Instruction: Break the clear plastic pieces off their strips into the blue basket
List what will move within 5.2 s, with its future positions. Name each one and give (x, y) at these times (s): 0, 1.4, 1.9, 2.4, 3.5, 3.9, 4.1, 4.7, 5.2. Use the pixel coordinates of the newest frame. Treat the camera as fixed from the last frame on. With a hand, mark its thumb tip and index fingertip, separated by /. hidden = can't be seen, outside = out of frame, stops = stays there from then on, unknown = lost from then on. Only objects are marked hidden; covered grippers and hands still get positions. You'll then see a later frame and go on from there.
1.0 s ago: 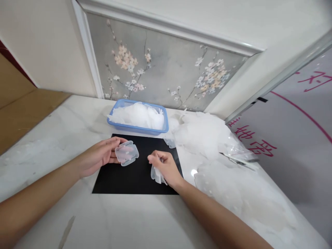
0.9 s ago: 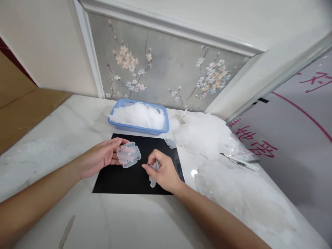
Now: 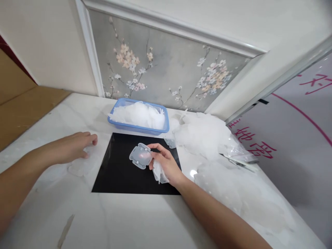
bunch of clear plastic pieces: (160, 173) (151, 175) (157, 170) (156, 170) (159, 169) (154, 172) (154, 173) (153, 174) (156, 174)
clear plastic piece: hidden (133, 162) (139, 155) (139, 155) hidden hidden hidden hidden hidden
bunch of clear plastic pieces: (28, 155) (28, 155) (28, 155) (56, 159) (127, 155) (115, 166) (119, 165) (119, 165) (117, 162)
clear plastic piece: hidden hidden hidden hidden hidden (137, 150) (139, 152) (140, 155) (143, 158)
left hand: (86, 151)/(92, 148) (123, 146)/(126, 146) unknown
right hand: (150, 151)/(147, 149) (145, 163)/(141, 165) (146, 152)/(146, 149) (148, 152)/(147, 149) (152, 152)/(163, 156) (150, 160)/(150, 148) (150, 160)/(151, 143) (151, 161)/(143, 148) (148, 154)/(145, 151)

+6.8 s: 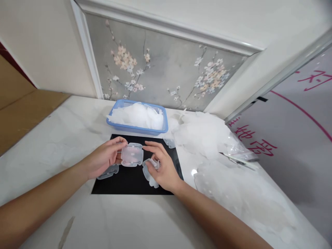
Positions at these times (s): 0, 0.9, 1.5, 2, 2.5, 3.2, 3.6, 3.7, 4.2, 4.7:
bunch of clear plastic pieces: (151, 173) (155, 174) (149, 134) hidden hidden hidden hidden hidden hidden hidden
bunch of clear plastic pieces: (109, 170) (115, 164) (113, 164) (115, 164) (115, 165) (109, 169) (110, 171) stops
clear plastic piece: (132, 154) (138, 165) (132, 132) hidden hidden hidden hidden hidden hidden hidden
clear plastic piece: hidden hidden hidden hidden hidden (123, 152) (128, 156) (130, 158) (140, 157) (149, 154)
clear plastic piece: hidden hidden hidden hidden hidden (113, 142) (114, 147) (116, 148) (120, 146) (129, 154)
left hand: (131, 142)/(125, 147) (124, 160)/(130, 156) (122, 153)/(125, 147) (122, 159)/(120, 152) (122, 160)/(121, 155) (124, 146)/(120, 145) (129, 151)/(127, 148) (130, 153)/(128, 148) (130, 146)/(126, 138) (125, 135)/(130, 139)
right hand: (148, 162)/(142, 149) (148, 154)/(146, 151) (139, 121)/(142, 119) (131, 107)/(133, 104) (146, 107)/(146, 104) (160, 123)/(156, 118) (161, 120)/(165, 115) (159, 128)/(162, 124) (146, 157)/(142, 151) (158, 161)/(149, 149)

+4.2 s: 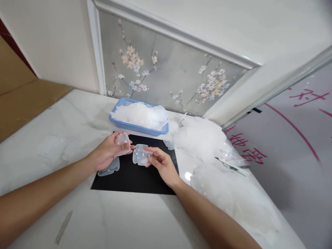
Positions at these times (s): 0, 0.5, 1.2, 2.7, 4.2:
clear plastic piece: (142, 155) (150, 153) (151, 153) (141, 165) hidden
clear plastic piece: (123, 143) (131, 151) (130, 141) (136, 170) hidden
left hand: (134, 144)/(128, 136) (129, 133)/(133, 137) (134, 139)/(131, 144) (140, 159)/(135, 146) (76, 161)/(68, 165)
right hand: (148, 156)/(144, 150) (158, 161)/(150, 148) (156, 148)/(154, 147) (134, 181)/(135, 151) (120, 166)/(123, 159)

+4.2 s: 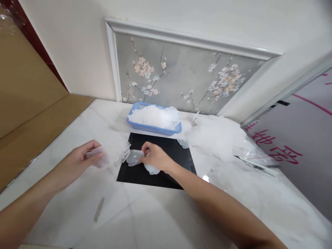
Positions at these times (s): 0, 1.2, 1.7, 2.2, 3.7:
clear plastic piece: (135, 158) (139, 149) (139, 149) (139, 149) (144, 157)
clear plastic piece: hidden (161, 157) (161, 157) (161, 157) (154, 159)
stack of clear plastic pieces: (152, 168) hidden hidden (179, 167) (176, 167)

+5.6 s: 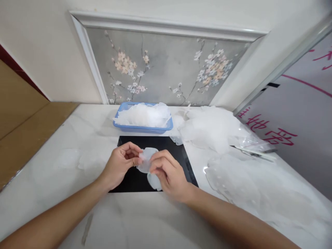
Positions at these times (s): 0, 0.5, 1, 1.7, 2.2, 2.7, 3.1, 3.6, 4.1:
clear plastic piece: (148, 159) (146, 157) (147, 159) (146, 157) (141, 155) (140, 155) (139, 155) (140, 154) (147, 153)
stack of clear plastic pieces: (155, 181) (154, 180) (154, 179) hidden hidden (157, 214) (157, 199) (157, 184) (172, 172)
left hand: (147, 162)/(140, 154) (141, 158)/(137, 152) (143, 165)/(140, 159) (143, 156)/(142, 149) (138, 148)/(137, 142) (136, 147)/(134, 141) (135, 147)/(134, 141) (136, 148)/(134, 142) (134, 157)/(138, 151)
right hand: (152, 169)/(148, 177) (137, 211)/(130, 218) (148, 162)/(143, 165) (132, 224)/(125, 227) outside (137, 207)/(135, 205) (133, 219)/(135, 230) (147, 169)/(144, 170) (156, 149)/(151, 151)

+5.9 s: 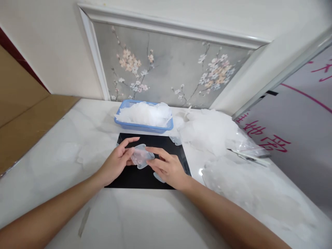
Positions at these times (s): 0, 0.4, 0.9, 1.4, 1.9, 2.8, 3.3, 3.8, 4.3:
clear plastic piece: (142, 156) (146, 155) (148, 152) (145, 160) (145, 159) (142, 160) (140, 159) hidden hidden
stack of clear plastic pieces: (160, 176) (166, 175) (169, 172) (163, 179) (164, 178) (162, 182) (160, 184) (162, 177) (163, 170)
bunch of clear plastic pieces: hidden (113, 158) (116, 160) (133, 157) (130, 157) (123, 165) stops
clear plastic piece: hidden hidden hidden hidden hidden hidden hidden (128, 158) (144, 151)
left hand: (138, 146)/(139, 139) (119, 154)/(124, 145) (125, 153)/(119, 154) (145, 152)/(142, 159) (141, 161)/(139, 162) (126, 137)/(126, 125) (129, 138)/(133, 133) (126, 136)/(127, 136) (137, 148)/(138, 140)
right hand: (151, 162)/(148, 169) (151, 152)/(153, 150) (154, 150)/(155, 152) (150, 153)/(150, 157) (151, 153)/(151, 157) (149, 155)/(149, 157) (145, 159)/(144, 157) unknown

